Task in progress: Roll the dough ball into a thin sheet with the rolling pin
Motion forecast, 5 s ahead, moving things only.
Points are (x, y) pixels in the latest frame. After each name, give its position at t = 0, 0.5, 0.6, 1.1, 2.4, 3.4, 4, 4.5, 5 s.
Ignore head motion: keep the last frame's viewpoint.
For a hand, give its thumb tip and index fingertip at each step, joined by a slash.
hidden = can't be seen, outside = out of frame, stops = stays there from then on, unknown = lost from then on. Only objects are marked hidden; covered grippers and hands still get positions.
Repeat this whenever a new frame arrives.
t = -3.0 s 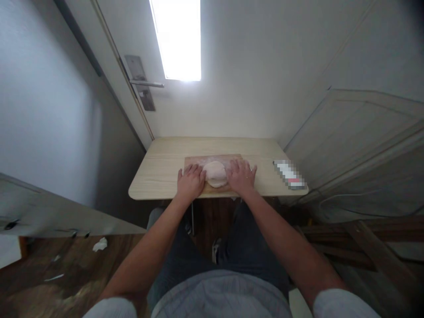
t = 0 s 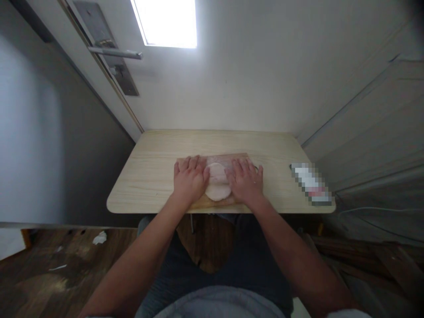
wooden rolling pin: (218, 178) (216, 168) (215, 167) (215, 166) (211, 161) (218, 167) (216, 159) (217, 162) (218, 167)
left hand: (208, 169)/(206, 160) (207, 155)/(206, 150) (207, 154)/(206, 150) (206, 154)/(205, 152) (202, 155)/(202, 154) (210, 163)/(208, 157) (206, 149)/(206, 147) (207, 151)/(207, 148) (210, 161)/(209, 156)
right hand: (227, 170)/(232, 160) (223, 156)/(226, 148) (222, 154)/(226, 147) (220, 152)/(226, 145) (215, 145)/(219, 145) (228, 163)/(229, 158) (224, 149)/(225, 150) (225, 152)/(226, 151) (228, 167)/(231, 157)

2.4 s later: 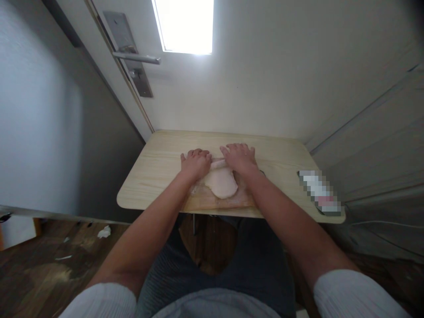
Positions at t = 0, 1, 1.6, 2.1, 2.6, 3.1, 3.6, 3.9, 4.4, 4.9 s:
wooden rolling pin: (219, 163) (225, 170) (223, 162) (224, 164) (226, 169) (227, 183) (226, 181) (226, 174) (224, 167) (226, 181)
left hand: (210, 156)/(210, 156) (218, 165)/(216, 159) (214, 151)/(214, 149) (215, 153)/(215, 150) (218, 163)/(217, 158) (218, 187)/(217, 171) (218, 185)/(216, 170) (219, 170)/(217, 161) (217, 161)/(214, 155) (218, 188)/(218, 172)
right hand: (223, 148)/(227, 148) (235, 166)/(237, 162) (232, 152)/(232, 153) (232, 155)/(233, 154) (235, 170)/(238, 160) (236, 196)/(241, 179) (235, 191)/(240, 175) (234, 174)/(238, 163) (231, 163)/(234, 157) (234, 193)/(241, 177)

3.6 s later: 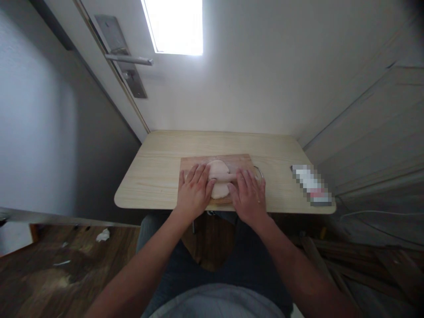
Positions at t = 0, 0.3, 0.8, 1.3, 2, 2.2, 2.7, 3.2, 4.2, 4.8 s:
wooden rolling pin: (221, 178) (221, 170) (219, 164) (221, 178) (221, 173) (220, 169) (220, 168) (221, 171) (223, 186) (224, 198)
left hand: (213, 182)/(212, 167) (214, 167)/(212, 159) (212, 159)/(210, 153) (214, 184)/(213, 169) (213, 167)/(209, 156) (212, 156)/(209, 152) (209, 150)/(207, 149) (212, 157)/(209, 154) (216, 181)/(213, 167) (215, 202)/(212, 182)
right hand: (231, 186)/(235, 171) (229, 170)/(233, 160) (226, 160)/(229, 155) (229, 188)/(235, 173) (229, 166)/(232, 161) (229, 161)/(231, 155) (230, 155)/(229, 151) (230, 161)/(231, 155) (235, 190)/(239, 175) (234, 214)/(245, 194)

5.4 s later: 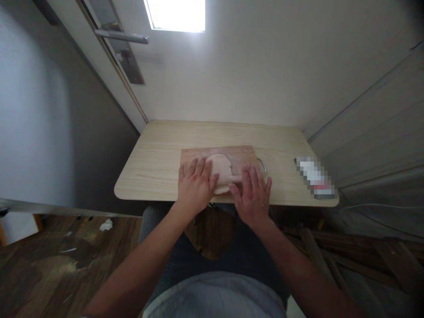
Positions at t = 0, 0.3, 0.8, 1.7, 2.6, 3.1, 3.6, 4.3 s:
wooden rolling pin: (225, 178) (223, 173) (220, 160) (221, 164) (222, 168) (219, 158) (217, 156) (221, 164)
left hand: (217, 176)/(213, 162) (216, 164)/(212, 153) (212, 148)/(210, 142) (214, 152)/(212, 147) (215, 158)/(213, 149) (211, 145)/(209, 142) (207, 138)/(204, 139) (214, 154)/(210, 149)
right hand: (232, 186)/(243, 168) (231, 172)/(239, 159) (227, 152)/(231, 145) (228, 159)/(232, 153) (230, 166)/(234, 156) (225, 148)/(228, 141) (220, 142)/(227, 137) (227, 161)/(231, 154)

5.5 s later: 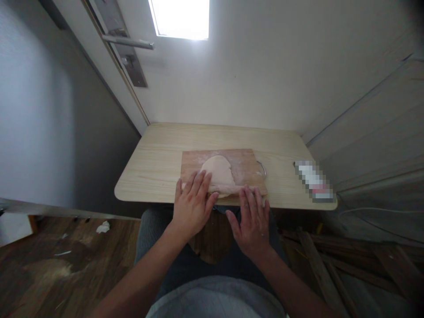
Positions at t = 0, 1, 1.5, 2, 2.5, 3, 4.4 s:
wooden rolling pin: (223, 188) (221, 168) (221, 174) (223, 183) (221, 167) (222, 171) (220, 159)
left hand: (216, 194)/(213, 174) (215, 159)/(212, 150) (215, 167)/(212, 159) (215, 181)/(212, 168) (214, 158)/(210, 152) (215, 164)/(212, 156) (213, 145)/(209, 145)
right hand: (231, 212)/(241, 189) (228, 169)/(234, 157) (228, 179)/(235, 165) (229, 198)/(238, 178) (230, 164)/(231, 159) (229, 164)/(232, 157) (223, 144)/(230, 140)

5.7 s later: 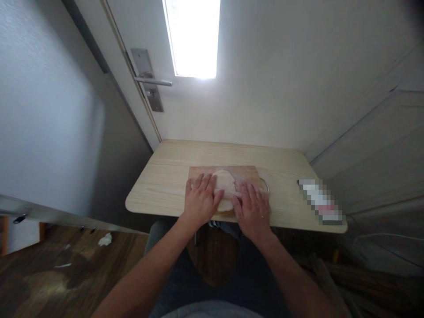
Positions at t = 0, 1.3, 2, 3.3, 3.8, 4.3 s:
wooden rolling pin: (228, 193) (229, 190) (226, 198) (228, 197) (226, 186) (224, 176)
left hand: (222, 191)/(218, 177) (224, 183)/(220, 174) (221, 202)/(217, 184) (221, 203)/(217, 186) (221, 181)/(217, 172) (219, 167)/(216, 161)
right hand: (234, 197)/(240, 184) (235, 191)/(238, 181) (232, 214)/(239, 193) (235, 207)/(241, 189) (234, 182)/(236, 175) (231, 168)/(233, 162)

